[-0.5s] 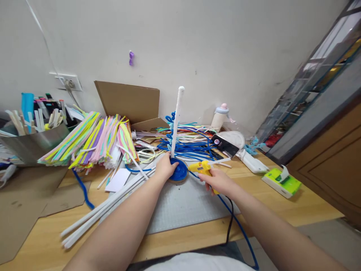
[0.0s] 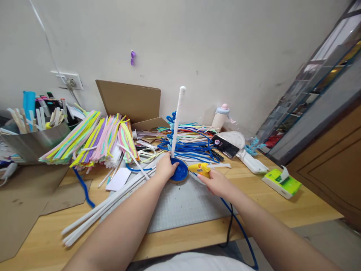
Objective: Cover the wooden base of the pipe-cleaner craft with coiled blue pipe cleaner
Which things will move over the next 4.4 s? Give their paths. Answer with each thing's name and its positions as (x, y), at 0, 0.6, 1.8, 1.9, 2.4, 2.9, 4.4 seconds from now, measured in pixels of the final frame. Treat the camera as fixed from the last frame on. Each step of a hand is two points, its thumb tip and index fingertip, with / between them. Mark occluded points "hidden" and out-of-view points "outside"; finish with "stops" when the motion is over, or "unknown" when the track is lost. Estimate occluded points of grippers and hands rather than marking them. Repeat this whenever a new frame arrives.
yellow hot glue gun: (202, 169) (205, 173) (207, 179) (208, 179) (207, 179) (207, 181) (203, 186)
right hand: (198, 174)/(198, 178) (201, 177)/(202, 183) (203, 183)/(202, 190) (203, 183)/(202, 189) (203, 183)/(201, 187) (202, 186)/(201, 189) (199, 192)/(195, 192)

